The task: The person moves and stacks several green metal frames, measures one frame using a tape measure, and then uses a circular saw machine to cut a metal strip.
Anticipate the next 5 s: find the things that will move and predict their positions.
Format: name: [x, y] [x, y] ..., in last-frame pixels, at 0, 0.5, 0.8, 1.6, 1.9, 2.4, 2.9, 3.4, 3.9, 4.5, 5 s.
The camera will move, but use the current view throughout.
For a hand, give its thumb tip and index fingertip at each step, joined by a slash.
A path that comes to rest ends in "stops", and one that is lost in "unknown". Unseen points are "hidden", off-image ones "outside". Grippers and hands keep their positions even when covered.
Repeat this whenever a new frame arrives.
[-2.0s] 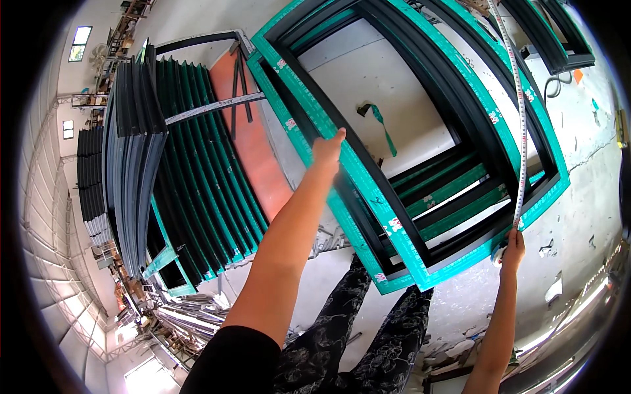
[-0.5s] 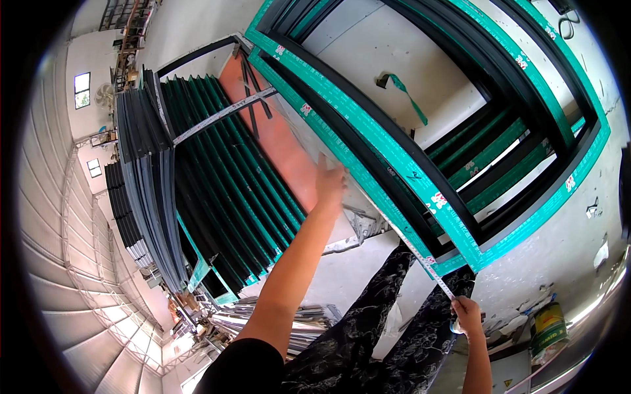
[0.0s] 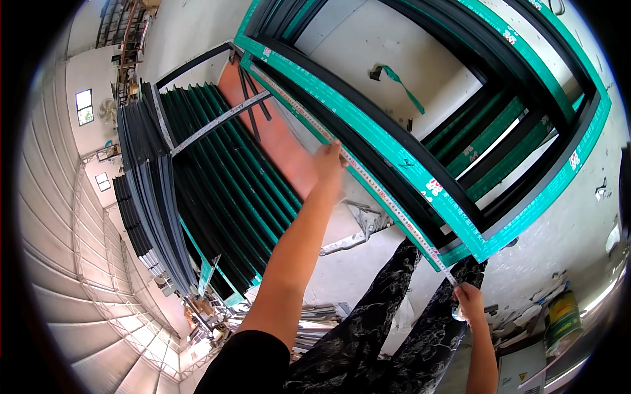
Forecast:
tape measure: [459, 311] [459, 302] [453, 294] [457, 287] [457, 287] [457, 286] [456, 286] [456, 287] [456, 289] [499, 339] [569, 321]
green metal window frame: [429, 103] [429, 103] [429, 103] [429, 103] [429, 103] [429, 103] [429, 103] [429, 103] [429, 103] [429, 103] [433, 64]
left hand: [338, 140]/[339, 150] [339, 127]/[338, 138] [323, 124]/[320, 131] [332, 117]/[326, 126] [333, 117]/[327, 126] [331, 118]/[326, 127] [328, 118]/[323, 126] [328, 118]/[323, 127] [322, 120]/[318, 127] [407, 154]/[411, 149] [532, 192]/[526, 162]
right hand: [456, 289]/[457, 295] [456, 276]/[458, 283] [451, 268]/[454, 276] [456, 268]/[460, 274] [455, 268]/[460, 275] [453, 268]/[458, 274] [453, 268]/[457, 274] [452, 268]/[457, 275] [451, 269]/[456, 275] [496, 313]/[493, 318] [584, 291]/[575, 299]

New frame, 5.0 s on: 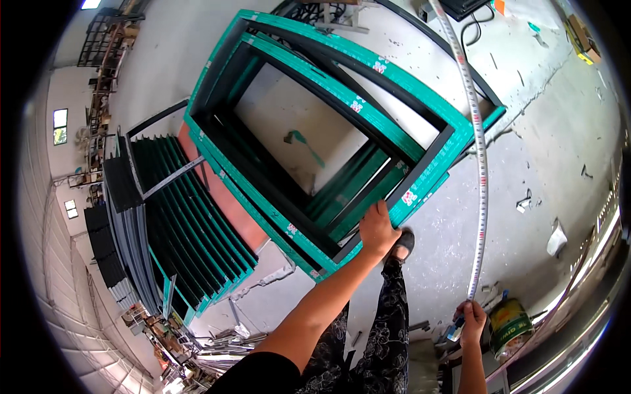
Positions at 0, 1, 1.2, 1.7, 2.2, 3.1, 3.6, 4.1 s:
tape measure: [456, 329] [469, 335] [459, 307] [445, 245] [440, 239] [434, 234] [452, 243] [453, 238]
green metal window frame: [320, 133] [303, 164] [305, 161] [311, 151] [307, 136] [312, 132] stops
left hand: [394, 226]/[381, 203] [324, 285]/[313, 257] [331, 279]/[320, 253] [357, 256]/[347, 236] [353, 219]/[337, 192] [348, 130]/[354, 137] [351, 117]/[352, 122] [350, 114]/[351, 120]
right hand: [468, 302]/[460, 309] [467, 314]/[464, 318] [454, 286]/[453, 292] [431, 224]/[432, 233] [429, 215]/[430, 225] [422, 211]/[423, 219] [443, 221]/[445, 228] [446, 217]/[448, 223]

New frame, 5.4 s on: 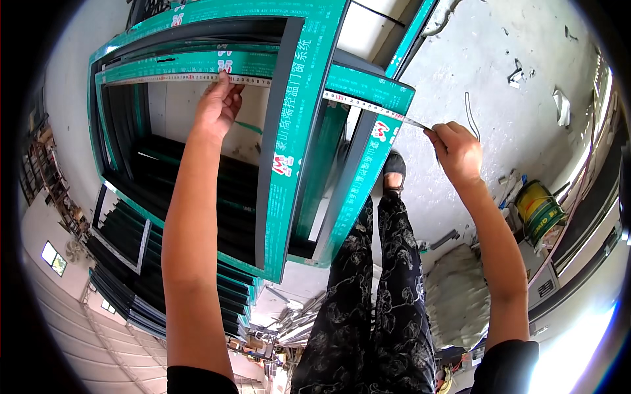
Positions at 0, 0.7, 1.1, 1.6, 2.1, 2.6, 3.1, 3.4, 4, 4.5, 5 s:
tape measure: [446, 156] [444, 155] [424, 212] [430, 263] [431, 278] [424, 293] [398, 317] [400, 340] [425, 360] [458, 310] [472, 336]
left hand: [225, 71]/[228, 76] [225, 70]/[229, 75] [259, 126]/[269, 129] [371, 184]/[360, 161] [385, 145]/[345, 128] [390, 212]/[373, 190] [369, 302]/[362, 274] [415, 345]/[415, 328] [426, 363]/[431, 356] [458, 311]/[460, 308] [473, 336]/[476, 333]
right hand: [428, 132]/[437, 135] [429, 131]/[437, 135] [399, 190]/[411, 191] [414, 241]/[424, 243] [418, 255]/[428, 259] [435, 267]/[424, 272] [423, 305]/[406, 304] [421, 333]/[412, 333] [416, 371]/[416, 364] [409, 372]/[410, 370] [420, 366]/[420, 364]

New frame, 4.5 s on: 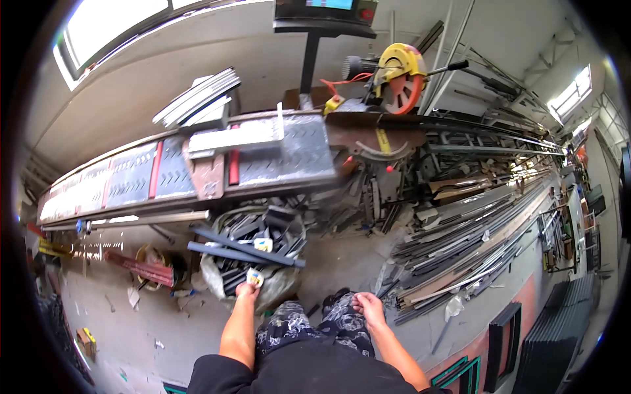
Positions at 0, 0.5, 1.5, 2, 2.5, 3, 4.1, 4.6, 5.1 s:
tape measure: [254, 279] [229, 288] hidden hidden hidden hidden hidden hidden hidden
left hand: [253, 283]/[251, 278] [229, 282]/[224, 282] [280, 124]/[268, 125] [276, 124]/[270, 129] stops
right hand: [359, 295]/[355, 296] [380, 211]/[378, 213] [345, 18]/[347, 3] [322, 9]/outside [327, 8]/outside [324, 10]/outside [333, 12]/[329, 2] [332, 13]/[328, 3] [326, 12]/[322, 2]

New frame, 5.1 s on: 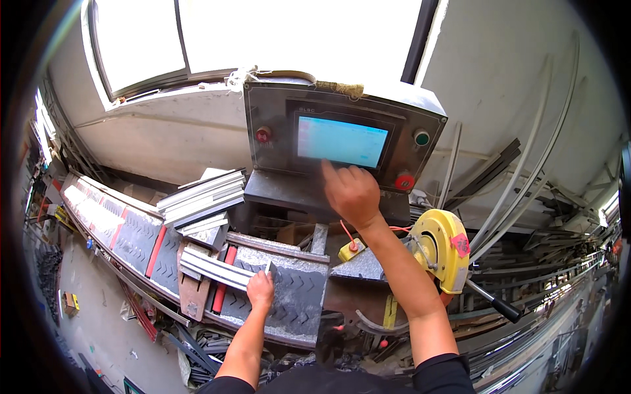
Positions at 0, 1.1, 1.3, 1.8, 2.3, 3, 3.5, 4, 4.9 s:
right hand: [333, 177]/[326, 160] [337, 180]/[332, 164] [337, 179]/[332, 161] [338, 177]/[331, 154] [336, 175]/[333, 159] [337, 176]/[333, 165] [322, 179]/[327, 170] [357, 181]/[357, 178] [369, 185]/[368, 184]

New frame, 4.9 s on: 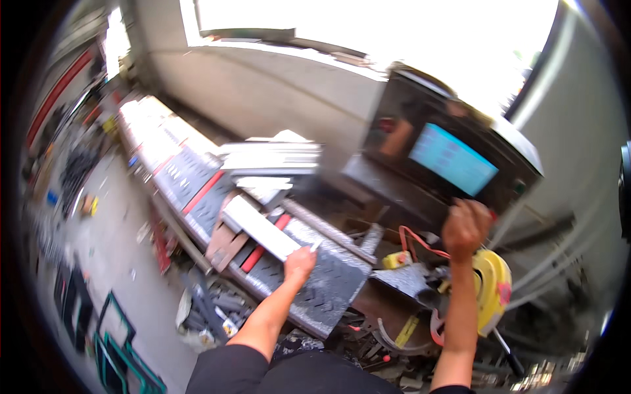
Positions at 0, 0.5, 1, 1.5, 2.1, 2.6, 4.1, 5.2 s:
long dark metal strip: hidden hidden hidden hidden [376, 299] [346, 272] [351, 271] [348, 267]
yellow circular saw head with lever handle: [490, 291] [490, 291] [490, 291] [490, 291] [490, 291] [490, 291] [490, 291] [432, 311]
left hand: [316, 252]/[309, 255] [285, 236]/[279, 235] [321, 342]/[323, 335] [302, 336]/[301, 331] [334, 291]/[335, 282] [334, 270]/[335, 268] [363, 284]/[364, 280] [350, 277]/[353, 271]
right hand: [459, 210]/[457, 209] [399, 267]/[399, 263] [428, 362]/[432, 359] [427, 338]/[430, 334] [349, 289]/[354, 284] [391, 307]/[388, 310] [515, 356]/[536, 340] [396, 388]/[397, 393]

